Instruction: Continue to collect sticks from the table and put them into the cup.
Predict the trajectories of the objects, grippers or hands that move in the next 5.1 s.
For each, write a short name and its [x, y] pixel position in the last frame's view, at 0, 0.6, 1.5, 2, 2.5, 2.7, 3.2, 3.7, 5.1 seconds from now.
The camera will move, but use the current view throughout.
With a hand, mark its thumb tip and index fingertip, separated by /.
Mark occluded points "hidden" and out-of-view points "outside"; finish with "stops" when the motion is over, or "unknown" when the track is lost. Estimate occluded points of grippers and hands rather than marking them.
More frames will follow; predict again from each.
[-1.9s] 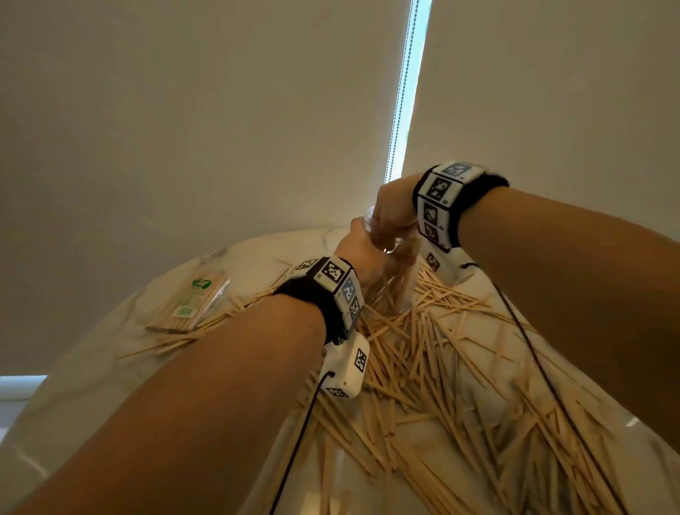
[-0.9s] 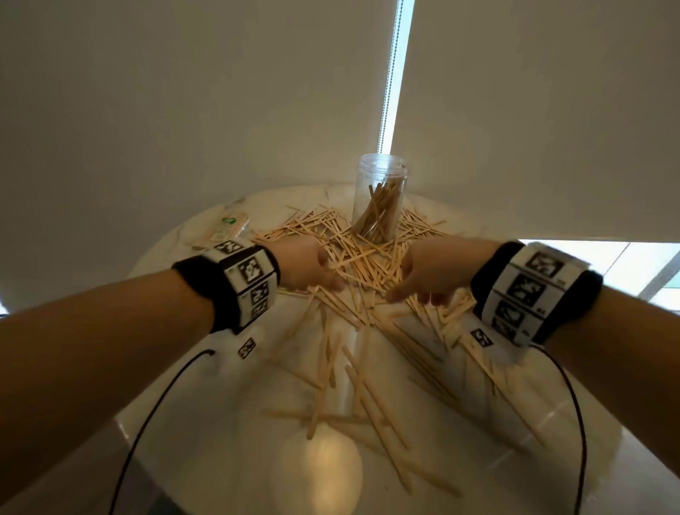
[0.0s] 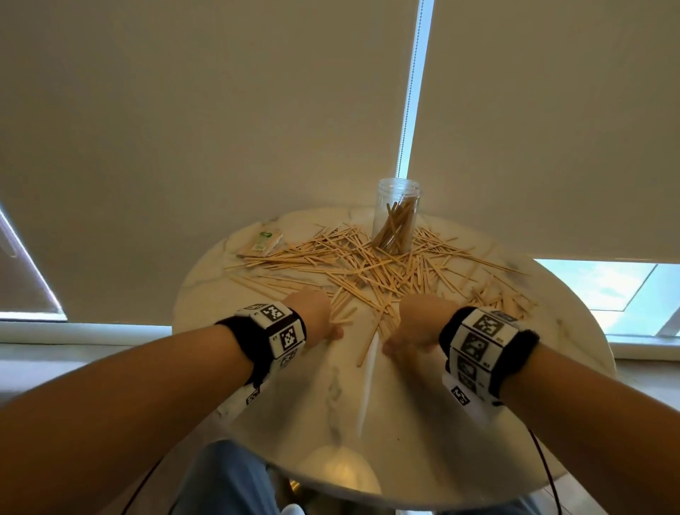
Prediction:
bundle of wooden sticks: hidden hidden hidden hidden [375, 277] [380, 286] [354, 257] [377, 292] [413, 272]
left hand: [345, 332]/[315, 327] [364, 319]/[336, 316] [352, 320]/[341, 312] [342, 307]/[337, 306] [390, 247]/[365, 277] [392, 240]/[396, 269] [358, 224]/[363, 236] [390, 304]/[377, 306] [428, 265]/[419, 285]
right hand: [378, 347]/[406, 339] [406, 322]/[416, 325] [407, 318]/[413, 321] [412, 317]/[413, 324] [397, 285]/[395, 295] [377, 273]/[369, 274] [354, 306]/[356, 311] [464, 373]/[486, 372] [522, 295]/[517, 299]

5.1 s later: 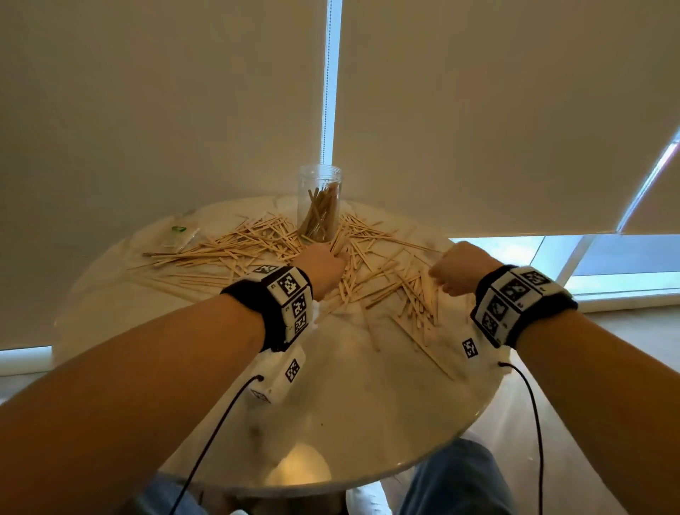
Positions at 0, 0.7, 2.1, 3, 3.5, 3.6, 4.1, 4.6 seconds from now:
bundle of wooden sticks: [334, 257] [344, 282] [262, 238] [258, 237] [278, 248] [284, 244] [251, 193] [277, 190]
left hand: [348, 248]/[340, 270] [346, 292]/[329, 293] [267, 205]/[274, 221] [277, 205]/[274, 223] [292, 219]/[300, 228] [300, 214]/[312, 226] [258, 166]/[261, 179] [290, 186]/[309, 197]
right hand: [433, 270]/[430, 275] [352, 284]/[376, 288] [272, 246]/[282, 257] [353, 331]/[365, 328] [332, 270]/[335, 268] [310, 236]/[315, 235] [274, 251]/[277, 253] [283, 228]/[287, 237]

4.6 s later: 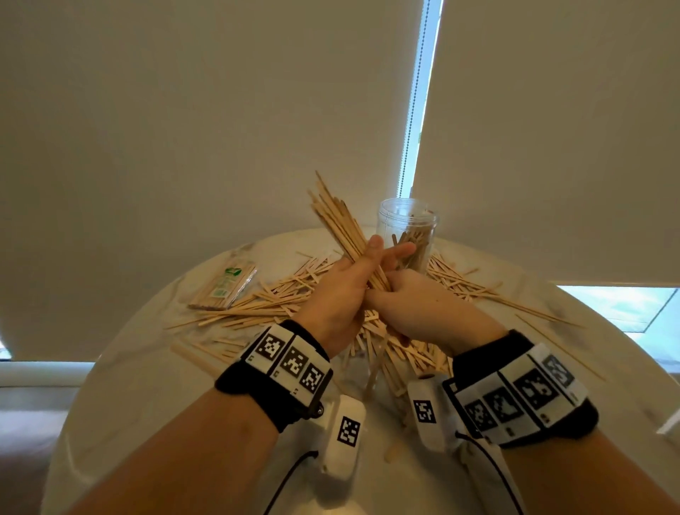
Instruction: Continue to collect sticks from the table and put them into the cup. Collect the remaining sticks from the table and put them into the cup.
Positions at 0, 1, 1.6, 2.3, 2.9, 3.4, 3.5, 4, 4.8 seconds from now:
bundle of wooden sticks: [356, 244] [384, 281] [390, 297] [388, 287] [396, 261] [410, 210] [409, 231] hidden hidden
left hand: [375, 239]/[399, 252] [355, 232]/[371, 231] [379, 254]/[401, 281] [380, 257]/[375, 277] [350, 230]/[376, 262] [440, 235]/[376, 195] [431, 238]/[381, 201] [433, 240]/[388, 208] [305, 326]/[282, 312]
right hand: [361, 300]/[366, 312] [396, 306]/[399, 303] [397, 308]/[397, 299] [386, 309]/[397, 296] [416, 254]/[443, 297] [403, 201]/[447, 193] [397, 207]/[428, 201] [392, 196]/[407, 200] [406, 345]/[438, 337]

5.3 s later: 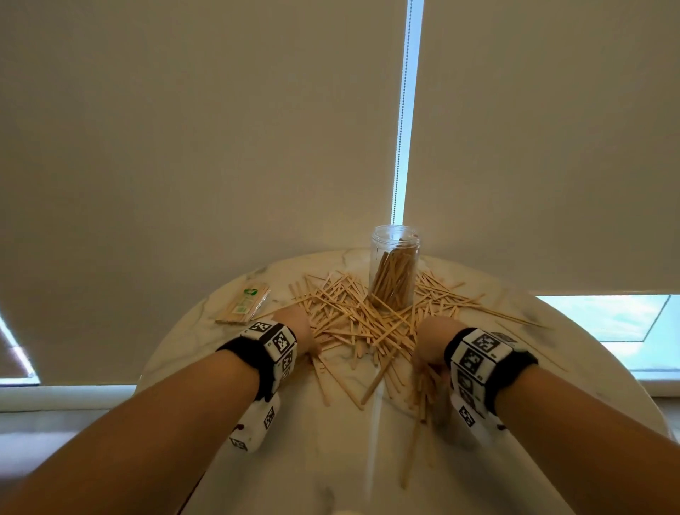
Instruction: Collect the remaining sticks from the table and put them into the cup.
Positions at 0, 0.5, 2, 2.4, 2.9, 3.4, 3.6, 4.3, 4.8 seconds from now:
bundle of wooden sticks: hidden hidden [338, 279] [342, 288] [342, 277] [327, 260] [324, 267] [376, 269] [332, 255]
left hand: [322, 350]/[301, 339] [300, 322]/[298, 330] [363, 266]/[316, 273] [352, 277]/[359, 289] [369, 272]/[362, 287] [342, 246]/[346, 254] [344, 243]/[338, 272] [388, 271]/[389, 281] [309, 209]/[319, 226]
right hand: [411, 362]/[427, 348] [430, 361]/[439, 361] [350, 317]/[349, 330] [348, 315]/[343, 318] [351, 305]/[352, 307] [342, 327]/[349, 333] [336, 349]/[342, 321] [368, 213]/[359, 234] [349, 299]/[360, 277]

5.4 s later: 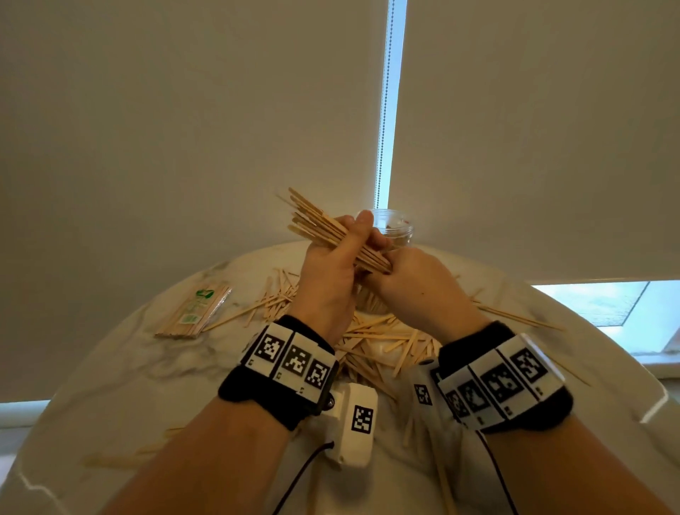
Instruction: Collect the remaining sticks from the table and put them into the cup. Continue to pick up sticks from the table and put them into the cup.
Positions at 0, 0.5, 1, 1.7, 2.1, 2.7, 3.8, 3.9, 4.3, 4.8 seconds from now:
bundle of wooden sticks: [340, 236] [371, 262] [389, 258] [384, 260] [373, 257] [426, 197] [381, 269] stops
left hand: [367, 217]/[376, 232] [329, 207]/[349, 208] [372, 210]/[372, 228] [377, 219]/[364, 253] [355, 229]/[360, 253] [416, 245]/[342, 204] [408, 252]/[358, 216] [413, 249]/[357, 223] [320, 333]/[282, 330] [244, 411]/[231, 393]
right hand: [357, 270]/[366, 284] [379, 282]/[391, 296] [395, 264]/[399, 273] [379, 270]/[383, 262] [375, 227]/[398, 267] [444, 171]/[458, 205] [375, 193]/[378, 201] [389, 190]/[392, 203] [402, 373]/[460, 403] [419, 429]/[433, 419]

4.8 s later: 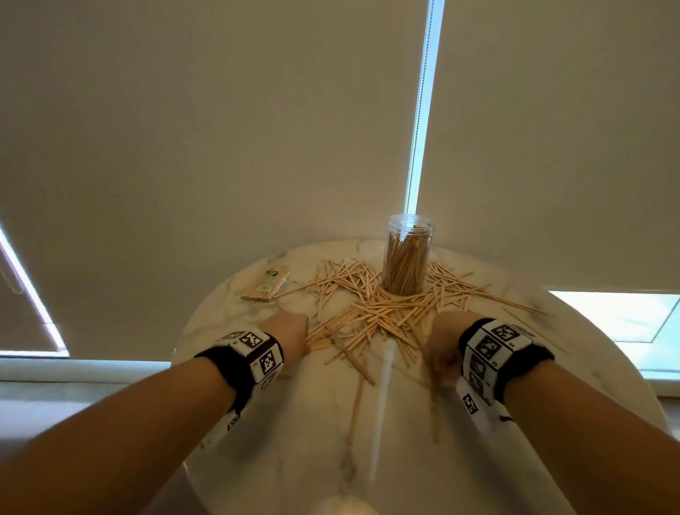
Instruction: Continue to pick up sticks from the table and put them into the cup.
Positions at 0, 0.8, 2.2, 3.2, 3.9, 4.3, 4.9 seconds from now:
small bunch of wooden sticks: hidden hidden [340, 258] [303, 313] [288, 340] [325, 307] [378, 300]
few wooden sticks: hidden hidden hidden [338, 419] [388, 362] [432, 376] [419, 330]
left hand: [308, 345]/[299, 335] [348, 331]/[340, 325] [348, 252]/[361, 271] [317, 333]/[295, 332] [278, 364]/[270, 360] [324, 316]/[315, 327] [402, 322]/[367, 322]
right hand: [428, 361]/[440, 359] [434, 350]/[441, 348] [365, 317]/[375, 318] [335, 391]/[386, 390] [393, 386]/[402, 385] [417, 350]/[425, 368] [395, 337]/[425, 331]

